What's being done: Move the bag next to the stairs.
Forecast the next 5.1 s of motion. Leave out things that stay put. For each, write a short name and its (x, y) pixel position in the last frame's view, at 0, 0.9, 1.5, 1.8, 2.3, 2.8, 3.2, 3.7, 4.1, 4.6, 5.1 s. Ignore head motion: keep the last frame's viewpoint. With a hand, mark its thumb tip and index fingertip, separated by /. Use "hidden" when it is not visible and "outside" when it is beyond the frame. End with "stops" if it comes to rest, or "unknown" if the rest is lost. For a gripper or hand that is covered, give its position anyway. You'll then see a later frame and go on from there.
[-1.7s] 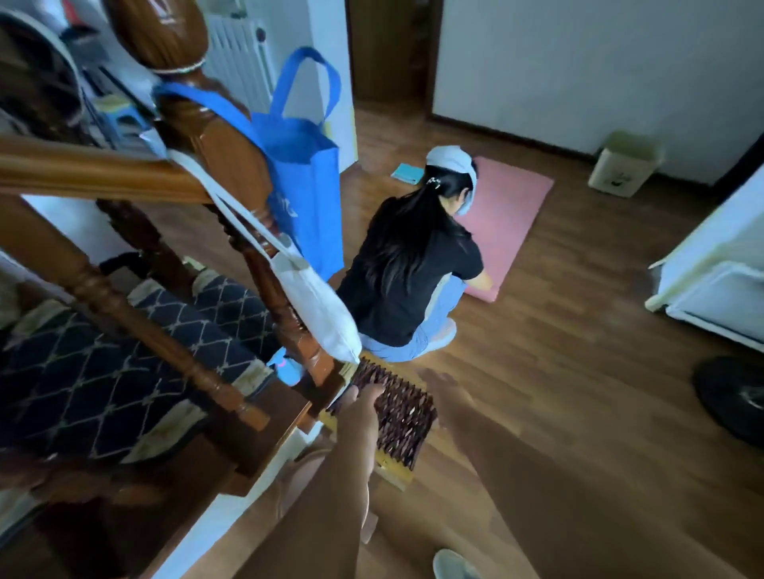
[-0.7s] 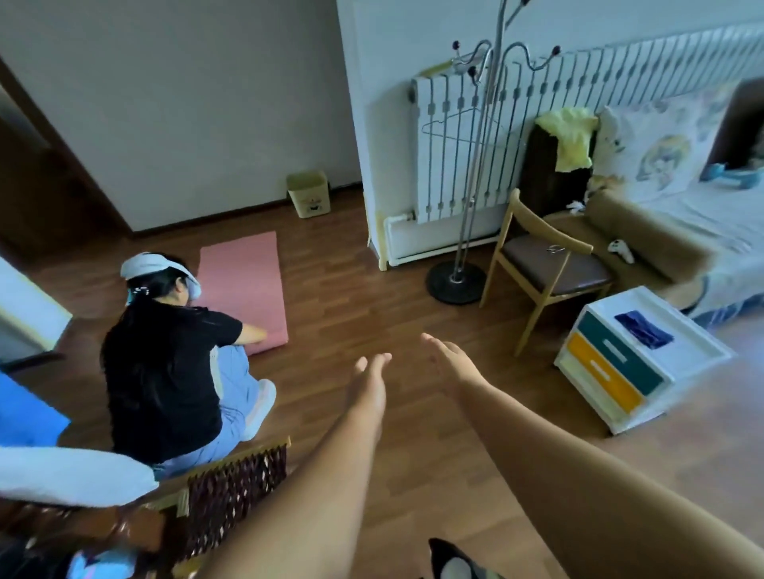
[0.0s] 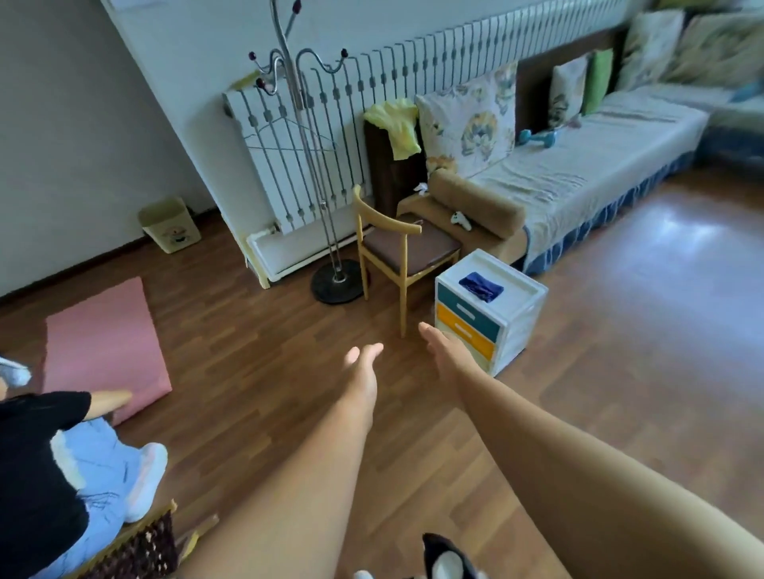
left hand: (381, 345)/(365, 347) (613, 301)/(601, 310) outside/(736, 301) outside outside outside outside outside outside outside outside
right hand: (420, 323)/(427, 334) (697, 323)/(682, 340) outside outside outside outside outside outside outside outside outside

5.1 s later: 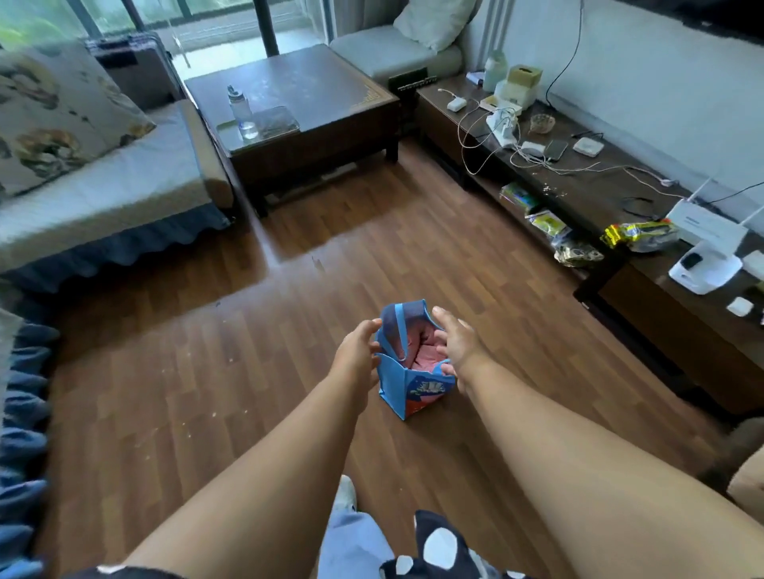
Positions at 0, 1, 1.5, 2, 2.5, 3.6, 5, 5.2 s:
blue printed tote bag with reddish clothing: (412, 361) (412, 361) (412, 361) (412, 361) (412, 356) (425, 361) outside outside
left hand: (383, 323)/(388, 329) (417, 224)/(420, 232) (436, 232)/(437, 241) (421, 281)/(421, 286) (408, 314)/(412, 311) (430, 318)/(433, 316) outside outside
right hand: (437, 311)/(431, 320) (458, 230)/(455, 244) (466, 242)/(464, 259) (455, 300)/(447, 309) (446, 330)/(447, 338) (455, 339)/(456, 346) outside outside

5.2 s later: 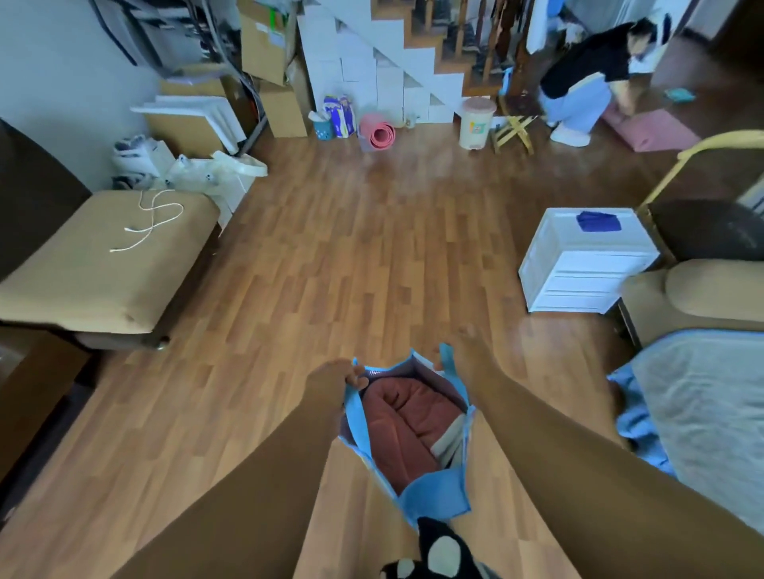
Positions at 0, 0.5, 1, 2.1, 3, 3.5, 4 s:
blue printed tote bag with reddish clothing: (408, 436) (458, 371) (457, 311) (510, 178) (468, 130) (481, 94) (468, 73)
left hand: (354, 385)/(356, 372) (425, 327)/(432, 313) (445, 262)/(451, 259) (494, 141)/(500, 144) (461, 117)/(463, 113) (463, 92)/(471, 82) (455, 66)/(458, 60)
right hand: (441, 339)/(443, 335) (493, 305)/(498, 297) (486, 242)/(486, 244) (495, 147)/(499, 150) (489, 113)/(493, 116) (495, 79)/(498, 75) (482, 57)/(484, 57)

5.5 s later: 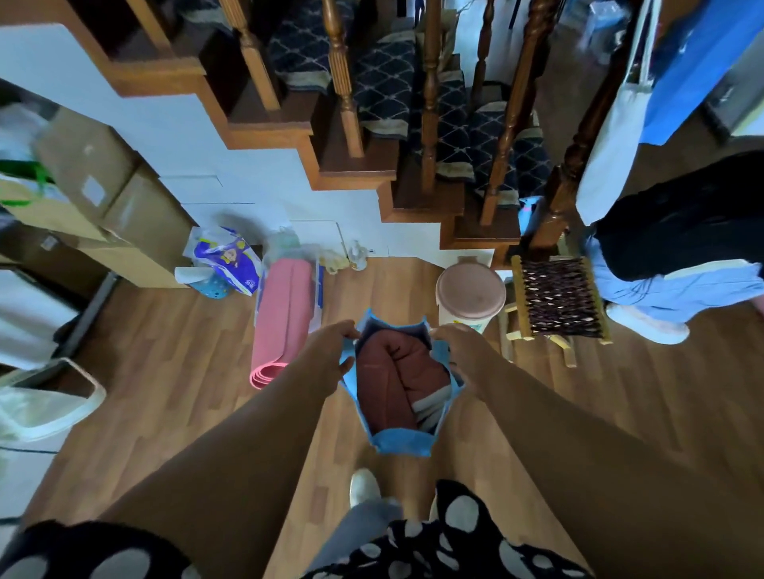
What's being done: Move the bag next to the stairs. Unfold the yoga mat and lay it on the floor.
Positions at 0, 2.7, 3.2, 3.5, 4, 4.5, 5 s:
blue printed tote bag with reddish clothing: (400, 382) (389, 293) stops
left hand: (357, 334)/(359, 326) (387, 202)/(385, 205) unknown
right hand: (425, 332)/(431, 337) (429, 208)/(430, 206) (413, 191)/(411, 198) (387, 191)/(386, 208) (317, 250)/(319, 257) (228, 359)/(233, 365) (232, 337)/(233, 346)

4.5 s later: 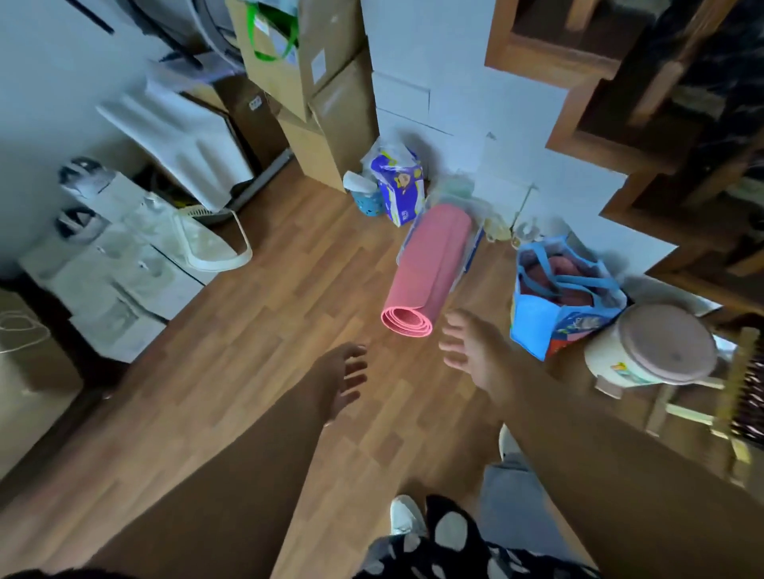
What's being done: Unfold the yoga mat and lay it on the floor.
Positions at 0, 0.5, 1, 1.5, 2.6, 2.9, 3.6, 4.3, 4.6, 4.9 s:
pink yoga mat: (427, 269) (427, 269) (427, 269) (427, 269) (422, 273) (419, 279) (412, 281) (422, 292) (450, 322) (464, 404)
left hand: (366, 351)/(372, 351) (381, 319)/(386, 314) (407, 290)/(410, 283) (412, 288)/(423, 272) (426, 274)/(456, 277) (419, 284)/(451, 280) (412, 276)/(447, 280) (431, 266)/(460, 276) (455, 289)/(492, 307) (478, 390)/(501, 410)
right hand: (446, 313)/(443, 321) (444, 287)/(437, 296) (466, 282)/(455, 290) (453, 291)/(447, 298) (425, 273)/(441, 295) (412, 282)/(445, 301) (411, 288)/(427, 301) (423, 296)/(430, 302) (444, 344)/(454, 356) (421, 465)/(440, 479)

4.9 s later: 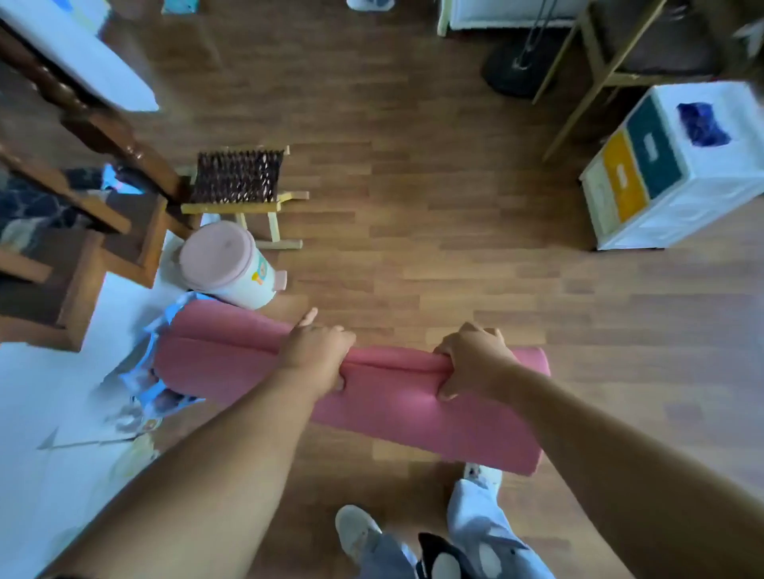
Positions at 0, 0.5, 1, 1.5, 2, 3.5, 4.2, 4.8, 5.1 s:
pink yoga mat: (358, 384) (648, 313) outside outside outside outside outside outside hidden
left hand: (336, 381)/(343, 349) (615, 312)/(613, 282) outside outside outside outside outside outside unknown
right hand: (442, 396)/(440, 371) (718, 360)/(705, 292) outside outside outside outside outside outside unknown

